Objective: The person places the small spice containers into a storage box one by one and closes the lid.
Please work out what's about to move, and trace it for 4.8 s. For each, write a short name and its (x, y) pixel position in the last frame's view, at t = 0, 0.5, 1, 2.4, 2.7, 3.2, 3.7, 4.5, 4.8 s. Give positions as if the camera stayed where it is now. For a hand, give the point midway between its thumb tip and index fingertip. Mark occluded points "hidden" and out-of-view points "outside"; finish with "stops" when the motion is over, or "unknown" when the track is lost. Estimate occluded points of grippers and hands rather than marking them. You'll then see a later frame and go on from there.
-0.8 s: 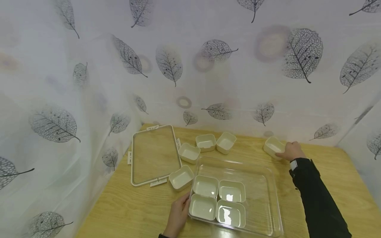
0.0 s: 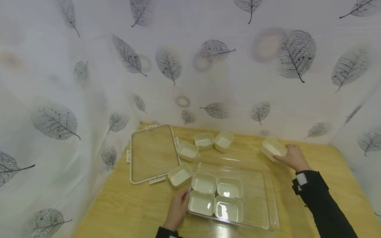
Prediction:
small cream spice container: (274, 149) (270, 174) (264, 203) (261, 220) (267, 214) stops
clear plastic storage box: (232, 192) (232, 192) (232, 192) (232, 192) (232, 192) (234, 192) (234, 185) stops
left hand: (190, 192) (191, 187) (192, 186) (192, 186) (192, 186) (193, 185) (195, 180) (191, 180) (179, 174)
right hand: (280, 153) (275, 176) (269, 204) (264, 219) (271, 201) (277, 196) (276, 188) stops

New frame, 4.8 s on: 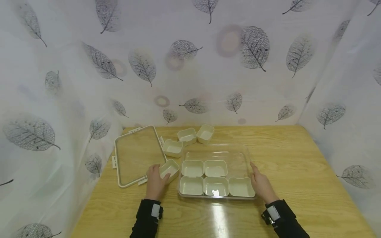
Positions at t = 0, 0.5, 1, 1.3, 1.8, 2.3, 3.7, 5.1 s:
small cream spice container: (169, 170) (170, 170) (168, 171) (165, 166) (186, 154) (210, 154) (241, 166) (240, 167)
left hand: (165, 170) (166, 173) (164, 174) (162, 169) (181, 158) (206, 156) (235, 167) (233, 173)

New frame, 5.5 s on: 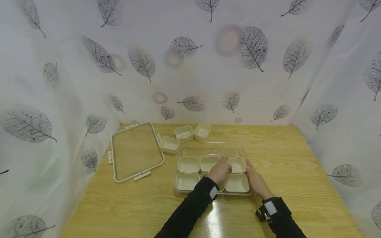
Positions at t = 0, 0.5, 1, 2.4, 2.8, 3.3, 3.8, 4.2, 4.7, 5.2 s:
small cream spice container: (170, 145) (170, 145) (170, 145) (172, 145) (172, 146) (172, 147) (172, 147) (171, 145) (172, 138) (188, 141)
left hand: (230, 175) (229, 175) (231, 169) (164, 143) (164, 145) (166, 145) (167, 146) (166, 144) (165, 139) (181, 141)

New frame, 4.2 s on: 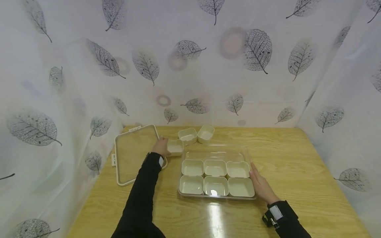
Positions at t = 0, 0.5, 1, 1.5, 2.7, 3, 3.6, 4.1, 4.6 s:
small cream spice container: (174, 147) (175, 140) (192, 144) (198, 151) (198, 153) (199, 153) (206, 153) (218, 153) (230, 154)
left hand: (169, 147) (169, 141) (185, 144) (192, 151) (192, 155) (192, 156) (198, 156) (210, 156) (221, 158)

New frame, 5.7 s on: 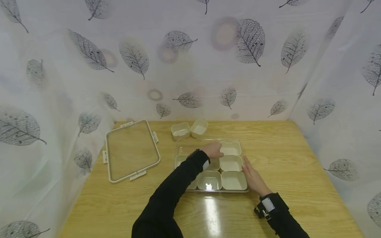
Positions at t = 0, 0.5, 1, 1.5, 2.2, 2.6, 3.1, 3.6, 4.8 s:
small cream spice container: (199, 128) (202, 126) (201, 127) (201, 128) (203, 128) (208, 126) (210, 144) (211, 144) (210, 148)
left hand: (220, 153) (202, 134) (199, 133) (199, 133) (202, 133) (203, 129) (204, 144) (206, 144) (205, 147)

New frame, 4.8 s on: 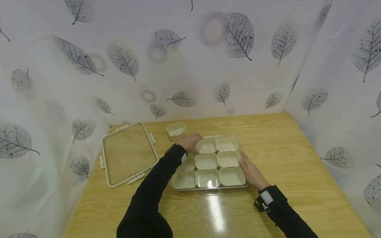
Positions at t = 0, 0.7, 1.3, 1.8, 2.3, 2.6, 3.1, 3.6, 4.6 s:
small cream spice container: (176, 130) (176, 130) (176, 130) (178, 130) (177, 131) (178, 131) (177, 132) (176, 128) (185, 143)
left hand: (201, 145) (201, 146) (198, 141) (174, 129) (171, 131) (173, 130) (173, 132) (173, 127) (180, 143)

